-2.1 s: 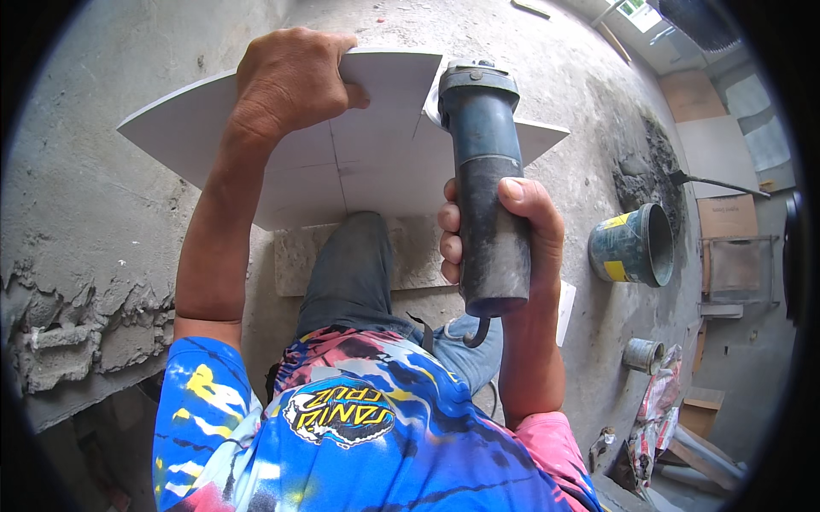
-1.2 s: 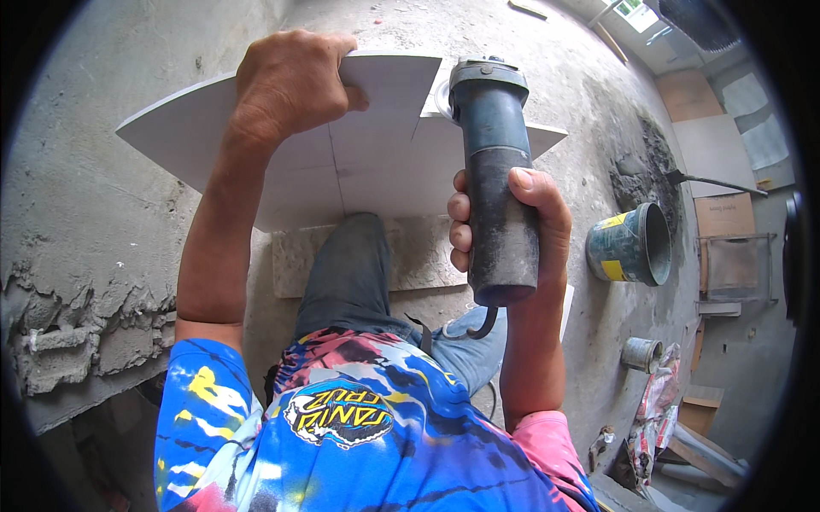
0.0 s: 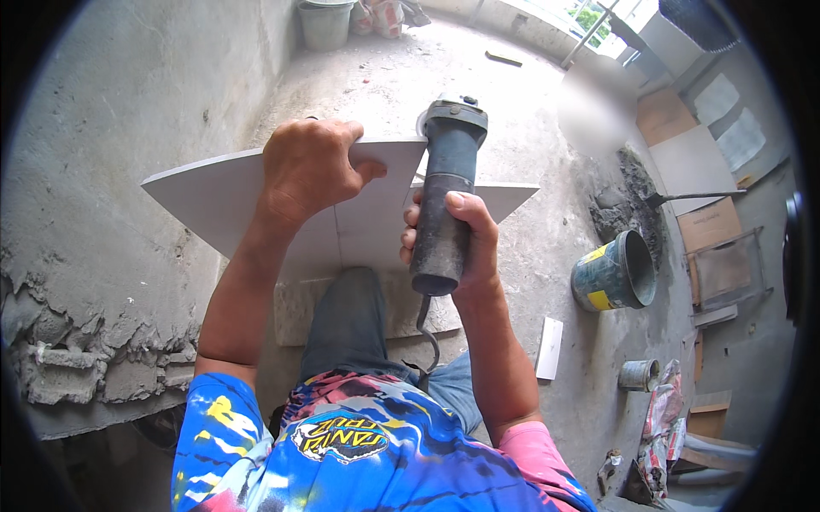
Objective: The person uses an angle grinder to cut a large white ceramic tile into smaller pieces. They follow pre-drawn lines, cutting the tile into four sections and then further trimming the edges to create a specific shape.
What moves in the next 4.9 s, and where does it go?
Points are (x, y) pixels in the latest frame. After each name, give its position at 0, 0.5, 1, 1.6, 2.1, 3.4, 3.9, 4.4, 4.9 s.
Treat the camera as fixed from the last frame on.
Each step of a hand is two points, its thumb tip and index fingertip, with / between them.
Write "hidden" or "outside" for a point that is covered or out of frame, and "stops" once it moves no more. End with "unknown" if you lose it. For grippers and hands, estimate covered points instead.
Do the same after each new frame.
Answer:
large white ceramic tile: (348, 224) (347, 210) (371, 209) (369, 214) (370, 220) (365, 223) (396, 243) (398, 275) (389, 291)
blue and black angle grinder: (450, 179) (509, 178) (617, 313) (532, 316) (528, 310) stops
left hand: (376, 171)/(349, 146) (371, 158)/(341, 139) (366, 151)/(332, 125) (315, 121)/(277, 105) (310, 86)/(263, 97) (413, 320)/(437, 339) (413, 345)/(434, 346) (412, 357)/(411, 365) (381, 382)/(372, 410)
right hand: (459, 194)/(422, 198) (476, 216)/(471, 208) (600, 334)/(619, 335) (523, 340)/(536, 338) (513, 332)/(533, 328) (450, 197)/(483, 193) (483, 228)/(503, 234) (485, 261)/(498, 269) (470, 296)/(479, 306)

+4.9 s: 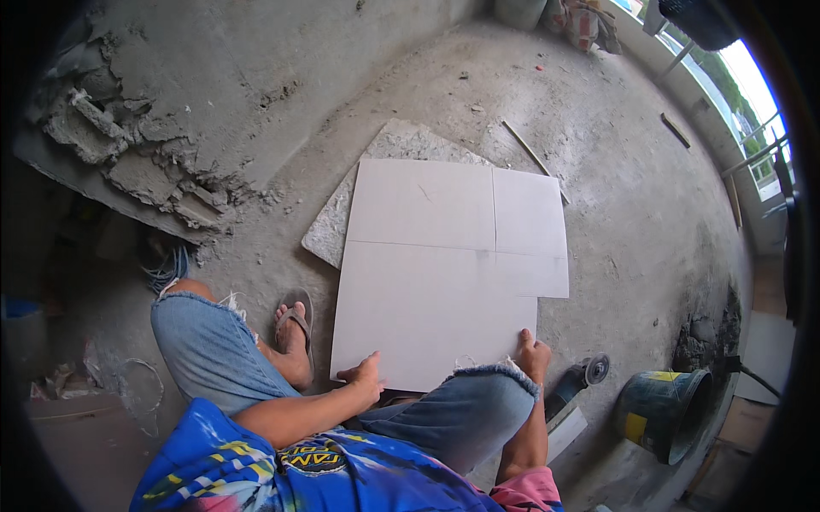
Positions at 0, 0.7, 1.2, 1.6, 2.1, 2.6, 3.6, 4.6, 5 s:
large white ceramic tile: (448, 269) (419, 251) (413, 261) (415, 262) (405, 255) (389, 254) (444, 242) (464, 236) (466, 227)
left hand: (376, 352)/(347, 372) (305, 316)/(292, 328) (323, 338)/(338, 339) (315, 335)/(328, 338) (301, 327)/(316, 335) (275, 316)/(286, 323) (324, 201)/(324, 216) (370, 172)/(364, 174) (441, 205)/(440, 203)
right hand: (524, 330)/(525, 347) (479, 331)/(475, 349) (439, 349)/(434, 358) (428, 365)/(432, 368) (516, 229)/(533, 220) (511, 211)/(519, 225) (564, 317)/(556, 332) (547, 324)/(540, 337) (535, 395)/(550, 406)

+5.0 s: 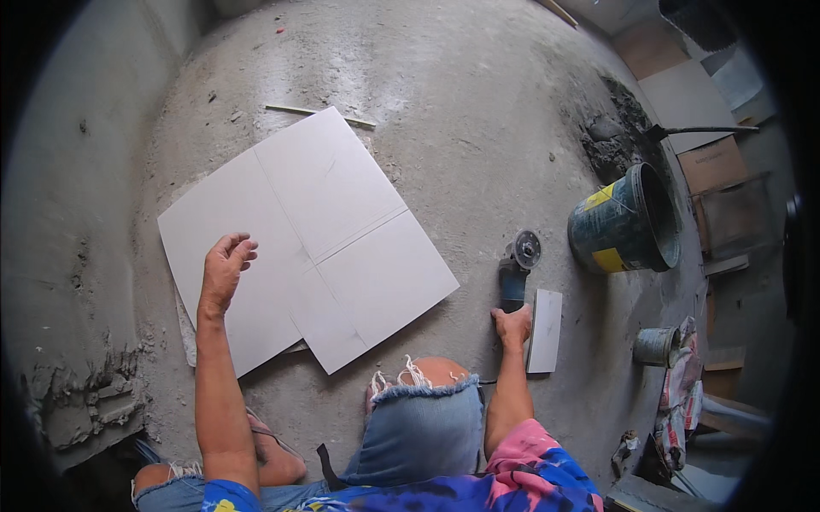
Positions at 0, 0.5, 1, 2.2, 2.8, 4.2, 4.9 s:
blue and black angle grinder: (514, 282) (418, 264) (192, 284) (251, 228) (255, 175) (253, 169) (253, 168)
left hand: (253, 241)/(255, 236) (411, 248)/(422, 232) (175, 256)/(246, 239) (278, 272)/(250, 261) (279, 290)/(246, 273) unknown
right hand: (499, 313)/(522, 310) (426, 318)/(435, 274) (227, 362)/(235, 302) (263, 275)/(282, 252) (261, 209)/(279, 196) (260, 202)/(276, 194) (260, 202)/(276, 195)

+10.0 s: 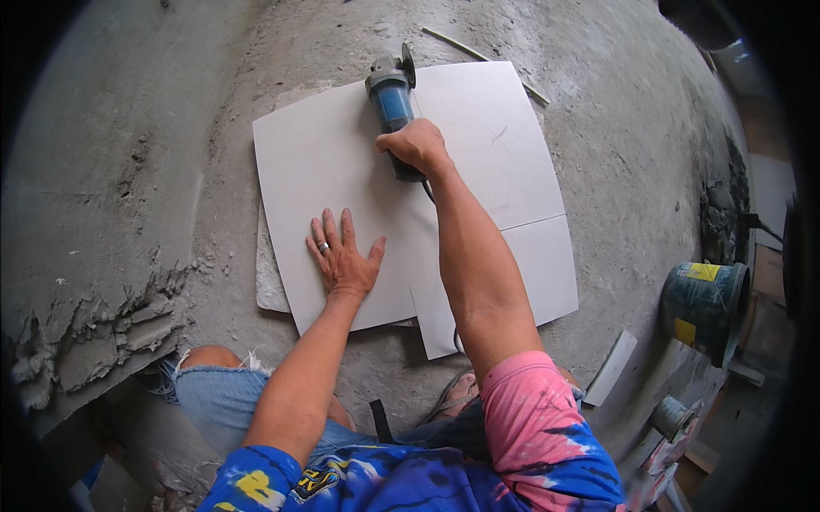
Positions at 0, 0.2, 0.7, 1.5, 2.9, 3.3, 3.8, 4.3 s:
blue and black angle grinder: (395, 106) (395, 108) (395, 108) (397, 112) (399, 118) (398, 118) (399, 120) (401, 126)
right hand: (386, 148)/(404, 145) (386, 151)/(405, 148) (386, 151)/(406, 148) (388, 154)/(407, 152) (391, 163)/(410, 160) (392, 162)/(410, 161) (391, 163)/(410, 161) (393, 170)/(412, 168)

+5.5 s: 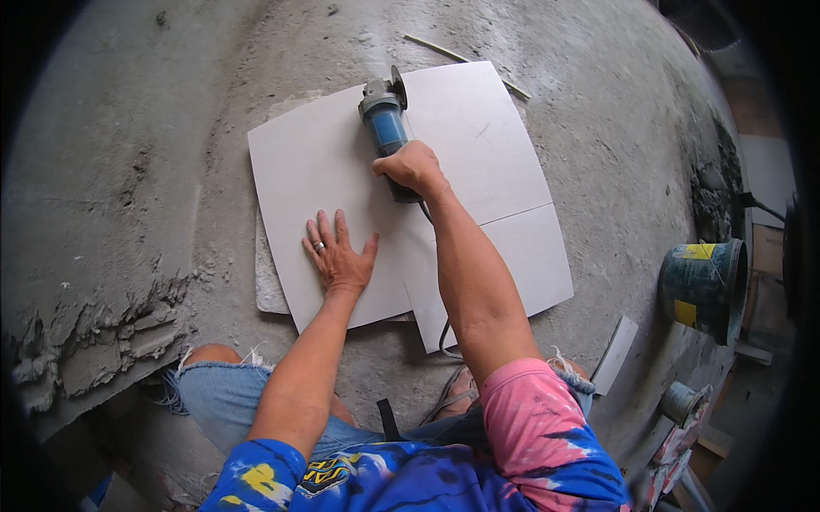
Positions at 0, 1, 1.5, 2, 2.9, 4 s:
right hand: (382, 171)/(400, 168) (384, 177)/(402, 175) (384, 176)/(402, 174) (386, 181)/(404, 178) (386, 182)/(403, 179) (386, 188)/(402, 184)

